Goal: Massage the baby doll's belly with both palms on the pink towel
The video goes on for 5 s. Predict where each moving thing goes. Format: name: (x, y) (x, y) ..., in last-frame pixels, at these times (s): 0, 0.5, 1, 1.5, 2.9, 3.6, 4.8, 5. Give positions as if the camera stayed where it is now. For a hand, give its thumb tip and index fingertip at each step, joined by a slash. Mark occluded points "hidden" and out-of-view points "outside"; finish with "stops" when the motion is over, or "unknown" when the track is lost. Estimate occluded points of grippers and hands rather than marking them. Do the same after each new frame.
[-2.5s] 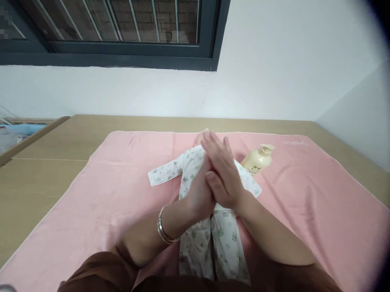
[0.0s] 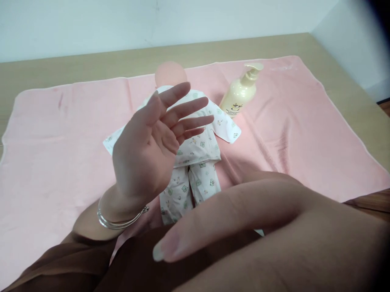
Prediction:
left hand: (150, 92)/(184, 81) (140, 90)/(177, 79) (90, 62)/(113, 60) (154, 90)/(157, 78) (162, 111)/(159, 99) (165, 112)/(162, 99) (166, 114)/(163, 108) (165, 113)/(162, 104)

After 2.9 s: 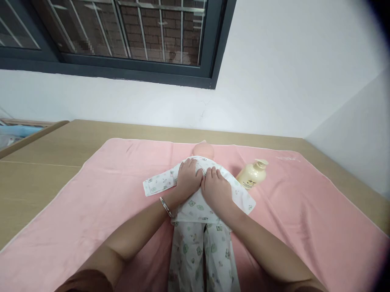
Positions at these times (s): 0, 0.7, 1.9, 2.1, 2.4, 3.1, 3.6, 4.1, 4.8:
right hand: (206, 177)/(207, 168) (208, 169)/(210, 162) (208, 173)/(211, 166) (207, 177)/(210, 169) (209, 173)/(209, 165) stops

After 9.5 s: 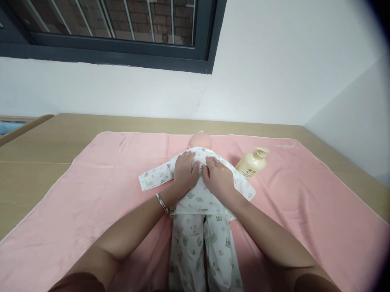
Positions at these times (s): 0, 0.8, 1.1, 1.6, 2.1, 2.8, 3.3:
left hand: (197, 162)/(196, 154) (196, 161)/(197, 154) (196, 161)/(197, 154) (196, 160)/(189, 148) (233, 150)/(238, 147) (232, 140)/(245, 141) (237, 139)/(249, 140)
right hand: (206, 166)/(205, 159) (202, 166)/(202, 153) (204, 169)/(201, 156) (221, 167)/(215, 154) (315, 155)/(302, 135) (275, 153)/(259, 143) (280, 152)/(268, 140)

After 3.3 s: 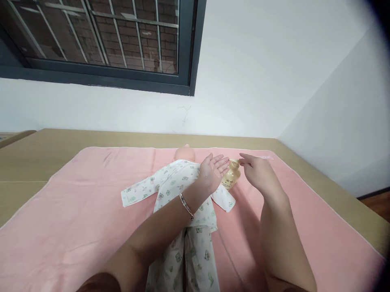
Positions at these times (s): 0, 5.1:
left hand: (213, 154)/(224, 154) (185, 151)/(193, 151)

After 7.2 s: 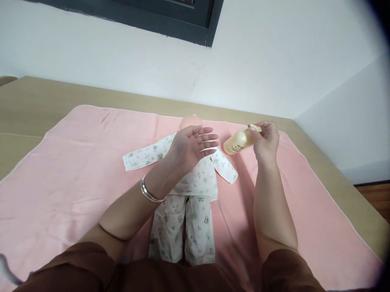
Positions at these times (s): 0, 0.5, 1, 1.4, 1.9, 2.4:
left hand: (203, 128)/(211, 129) (209, 131)/(215, 132) (229, 118)/(237, 122) (228, 120)/(235, 125) (229, 118)/(238, 123) (220, 121)/(230, 127)
right hand: (252, 129)/(255, 126) (245, 132)/(247, 127) (248, 131)/(243, 129) (250, 131)/(242, 128) (246, 134)/(240, 129) (250, 133)/(243, 128)

